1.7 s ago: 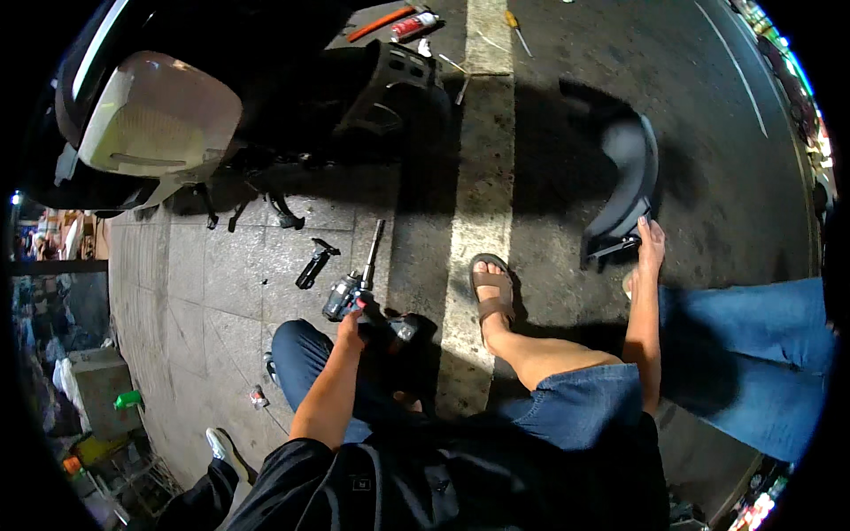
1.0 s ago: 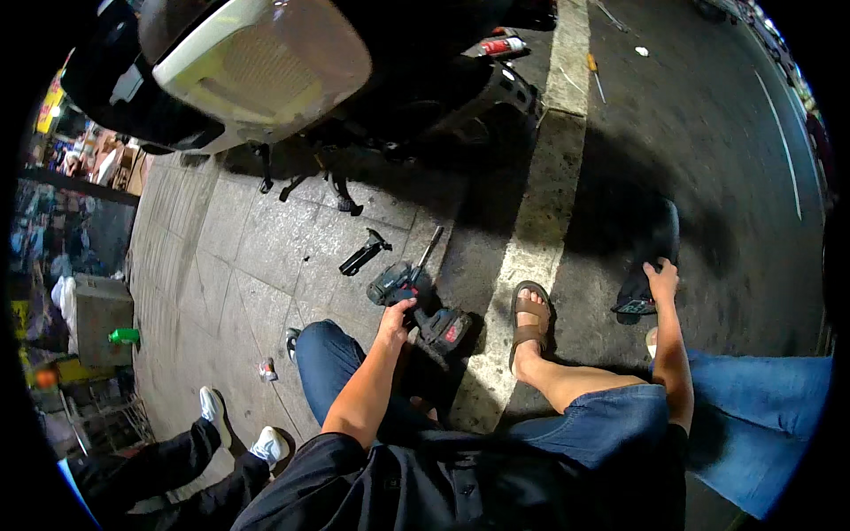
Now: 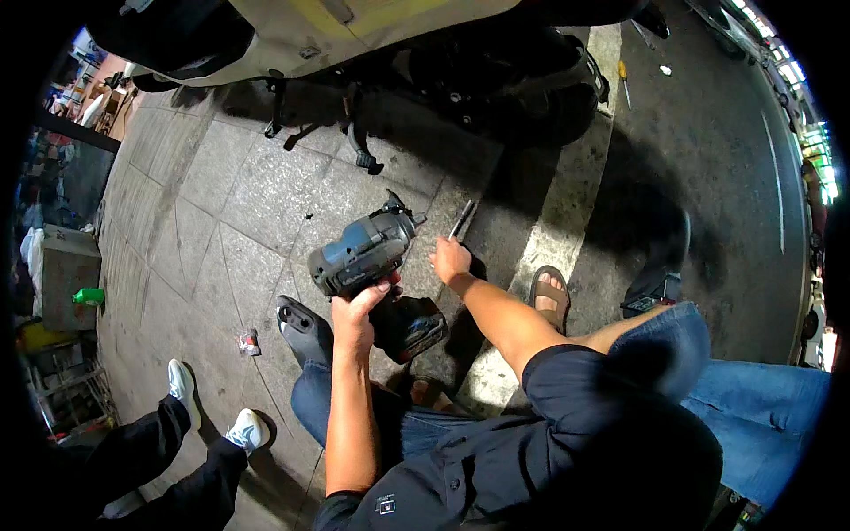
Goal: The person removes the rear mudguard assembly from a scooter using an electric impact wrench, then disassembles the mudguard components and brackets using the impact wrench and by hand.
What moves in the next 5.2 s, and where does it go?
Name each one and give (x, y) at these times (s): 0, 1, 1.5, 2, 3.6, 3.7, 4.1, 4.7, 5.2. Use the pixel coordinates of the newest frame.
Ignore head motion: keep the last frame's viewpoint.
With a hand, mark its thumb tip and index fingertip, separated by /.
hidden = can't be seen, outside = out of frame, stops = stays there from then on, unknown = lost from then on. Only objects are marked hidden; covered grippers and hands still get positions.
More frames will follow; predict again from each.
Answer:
blue-black cordless impact wrench: (372, 269) (382, 250) (402, 239) (415, 238) (403, 244) (408, 242) (474, 238) (541, 218) (571, 187)
long metal socket extension bar: (460, 224) (452, 152) (443, 136) (451, 142) (451, 180) (452, 181) (480, 186) (524, 195) (524, 195)
left hand: (382, 287)/(382, 264) (394, 261)/(394, 238) (424, 248)/(419, 233) (428, 248)/(415, 231) (422, 263)/(413, 243) (424, 260)/(415, 242) (477, 219)/(473, 214) (487, 206)/(475, 190) (482, 10)/outside
right hand: (435, 254)/(440, 245) (419, 168)/(420, 173) (409, 156)/(409, 161) (436, 147)/(437, 173) (437, 181)/(428, 196) (440, 182)/(431, 198) (470, 262)/(474, 226) (524, 176)/(526, 190) (534, 194)/(534, 205)

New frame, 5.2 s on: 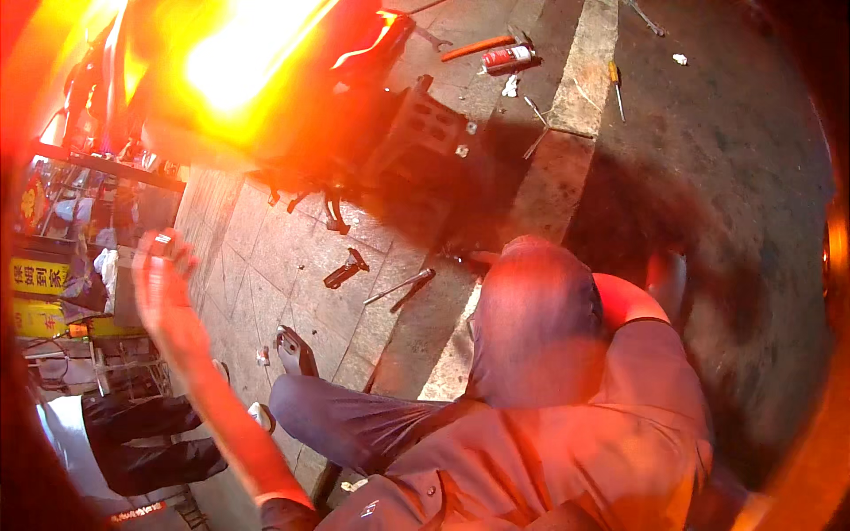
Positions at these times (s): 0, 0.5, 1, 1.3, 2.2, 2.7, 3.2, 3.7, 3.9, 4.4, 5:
blue-black cordless impact wrench: (516, 234) (559, 199) (562, 215) (557, 216) (557, 191) (579, 170) (575, 157) (593, 145) (591, 143) (571, 163) (553, 167)
long metal socket extension bar: (397, 287) (397, 287) (397, 301) (398, 291) (449, 214) (473, 201) (500, 145) (506, 97) (510, 84) (539, 109) (504, 83)
left hand: (159, 258)/(154, 230) (233, 228)/(227, 219) (409, 282)/(415, 289) (405, 281)/(414, 285) (489, 189)/(491, 177) (535, 174)/(535, 158) (576, 136)/(573, 118) (576, 110)/(570, 103) (579, 107)/(577, 99) (590, 121)/(593, 119) (554, 110)/(559, 115)
right hand: (480, 244)/(484, 255) (554, 208)/(555, 223) (554, 215)/(558, 226) (551, 218)/(553, 225) (556, 201)/(546, 182) (582, 177)/(564, 181) (583, 162)/(562, 168) (579, 154)/(568, 157) (582, 152)/(570, 155) (576, 167)/(560, 179) (552, 173)/(542, 183)

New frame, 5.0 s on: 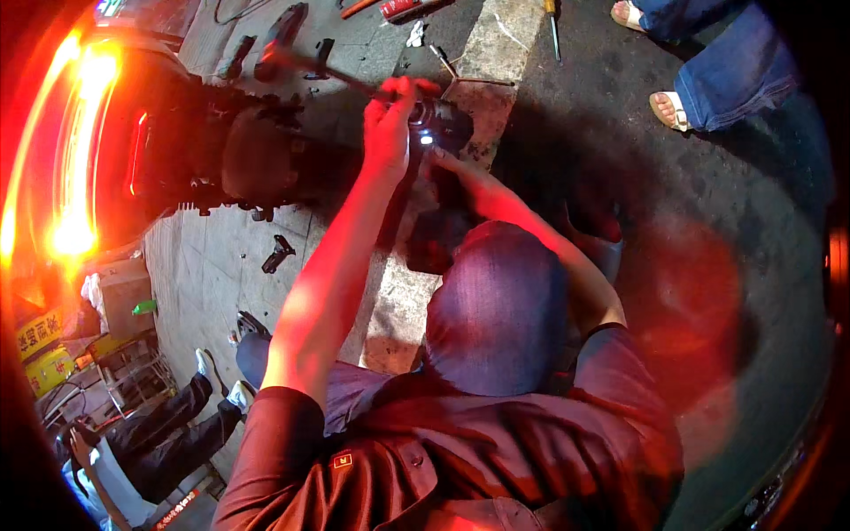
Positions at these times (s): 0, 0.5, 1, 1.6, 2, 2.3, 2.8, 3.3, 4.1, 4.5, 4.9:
blue-black cordless impact wrench: (440, 143) (433, 139) (455, 83) (394, 43) (417, 71) (406, 46) hidden hidden (482, 72) (488, 80) (495, 92)
long metal socket extension bar: (335, 74) (332, 77) (348, 70) (307, 94) (284, 100) (277, 99) (268, 109) (269, 101) (444, 118) (422, 146) (422, 146)
U-shaped perforated metal bracket: (263, 162) (263, 162) (263, 162) (263, 162) (263, 162) (263, 162) (263, 162) (263, 162) hidden hidden (231, 178)
left hand: (413, 85)/(424, 88) (417, 72)/(429, 80) (242, 235)/(221, 177) (255, 318)/(235, 281) (274, 348)/(253, 314) (282, 359)/(263, 327) (291, 364)/(273, 333) (290, 367)/(271, 337) (279, 343)/(261, 313) (176, 284)/(150, 251) (151, 333)/(128, 324)
right hand: (437, 152)/(428, 164) (425, 145)/(417, 155) (431, 91)/(440, 92) (380, 58)/(386, 48) (363, 53)/(364, 46) (348, 27)/(354, 11) (335, 19)/(339, 7) (343, 16)/(366, 6) (465, 81)/(477, 73) (314, 120)/(315, 78) (284, 149)/(248, 96)

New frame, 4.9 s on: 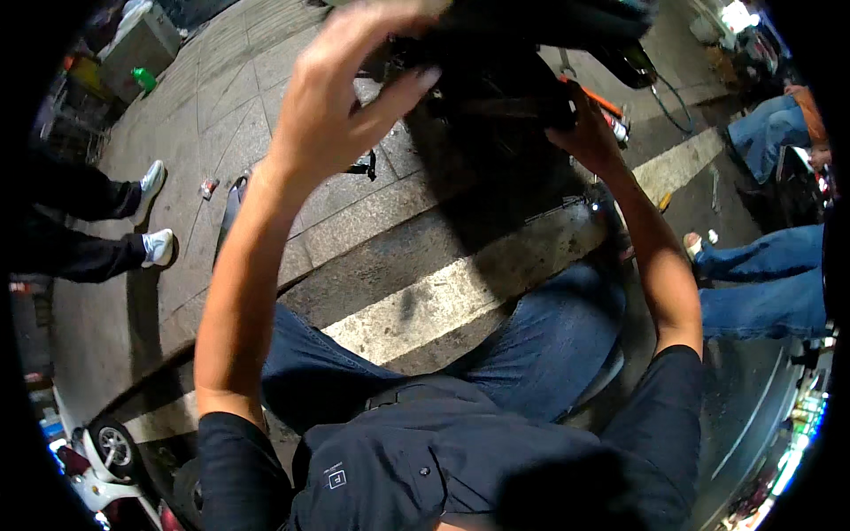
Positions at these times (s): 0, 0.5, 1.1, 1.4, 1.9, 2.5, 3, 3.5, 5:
U-shaped perforated metal bracket: (547, 112) (525, 114) (546, 143) (546, 143) (546, 143) (557, 153) (521, 157) (546, 149) (479, 125)
left hand: (416, 74)/(428, 25) (389, 251)/(394, 221) (417, 277)/(423, 247) (431, 278)/(440, 241) (410, 267)/(414, 234) (462, 139)/(470, 156) (467, 131)/(481, 136) (462, 124)/(475, 137) (439, 108)/(452, 116)
right hand: (547, 133)/(571, 84) (552, 129)/(566, 82) (463, 126)/(468, 126) (474, 116)/(484, 112) (553, 96)/(560, 87) (528, 82)/(515, 84) (494, 85)/(483, 89) (510, 89)/(502, 96) (486, 89)/(480, 88)

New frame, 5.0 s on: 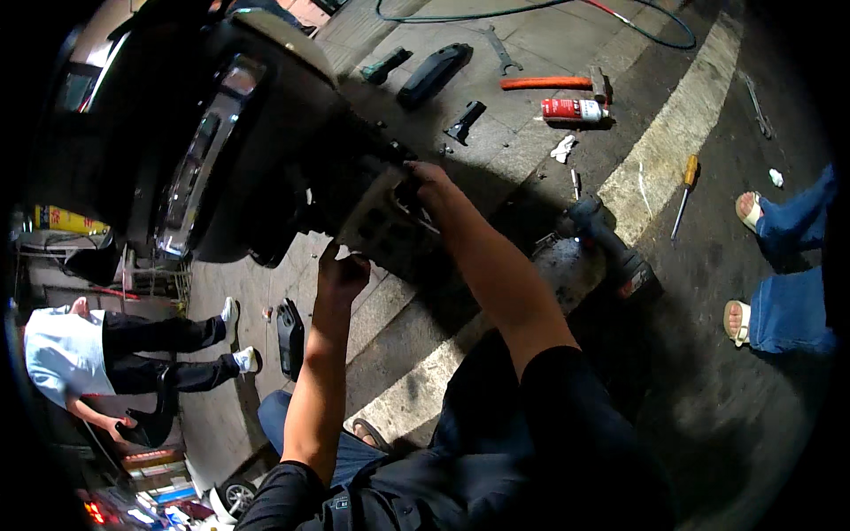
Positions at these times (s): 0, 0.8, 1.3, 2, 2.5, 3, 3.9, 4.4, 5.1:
black plastic rear mudguard: (485, 489) (485, 489) (485, 489) (485, 489) (502, 509) (531, 505) outside (308, 460) (309, 446)
U-shaped perforated metal bracket: (386, 226) (431, 306) (360, 351) (465, 395) (479, 367) (435, 373) stops
left hand: (351, 226)/(370, 224) (381, 272)/(391, 260) (338, 322)/(342, 312) (425, 351)/(435, 360) (426, 342)/(434, 350) (405, 354)/(419, 359) (355, 469)/(379, 454) (340, 471)/(353, 458) (349, 450)/(356, 430)
right hand: (423, 154)/(415, 157) (455, 187)/(443, 188) (440, 249)/(448, 205) (376, 276)/(401, 232) (564, 477)/(600, 453) (518, 500)/(561, 495) outside (391, 477)/(388, 463) (383, 475)/(400, 458)

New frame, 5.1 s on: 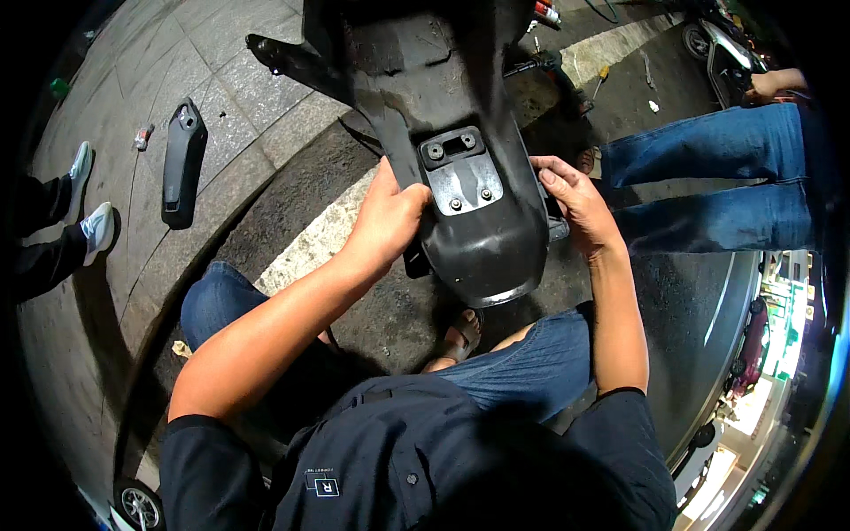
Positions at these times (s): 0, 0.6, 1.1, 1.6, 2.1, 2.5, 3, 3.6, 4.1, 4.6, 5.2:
black plastic rear mudguard: (445, 126) (453, 129) (427, 162) (388, 143) (288, 158) (270, 164) (264, 166) (264, 166) (264, 166) (264, 166) (275, 166)
blue-black cordless impact wrench: (560, 77) (560, 77) (560, 77) (560, 77) (560, 77) (560, 77) (560, 77) (552, 72) (535, 102) (549, 198) (441, 135)
long metal socket extension bar: (519, 68) (519, 68) (519, 68) (519, 68) (519, 68) (519, 68) (519, 68) (519, 68) (499, 78) (444, 77) (208, 135)
left hand: (429, 191)/(430, 155) (435, 185)/(439, 150) (417, 191)/(416, 181) (354, 178)/(355, 168) (261, 187)/(259, 175) (261, 190)/(258, 193) (203, 244)/(208, 238) (264, 407)/(266, 401) (283, 360)/(283, 352) (249, 252)/(268, 241) (254, 228)/(267, 215)
right hand: (543, 169)/(524, 164) (537, 170)/(531, 157) (467, 210)/(465, 197) (371, 202)/(369, 198) (384, 229)/(377, 209) (485, 142)/(486, 127) (566, 167)/(572, 164) (553, 91)/(565, 83) (539, 120)/(546, 106) (559, 182)/(555, 182) (459, 104)/(443, 128)

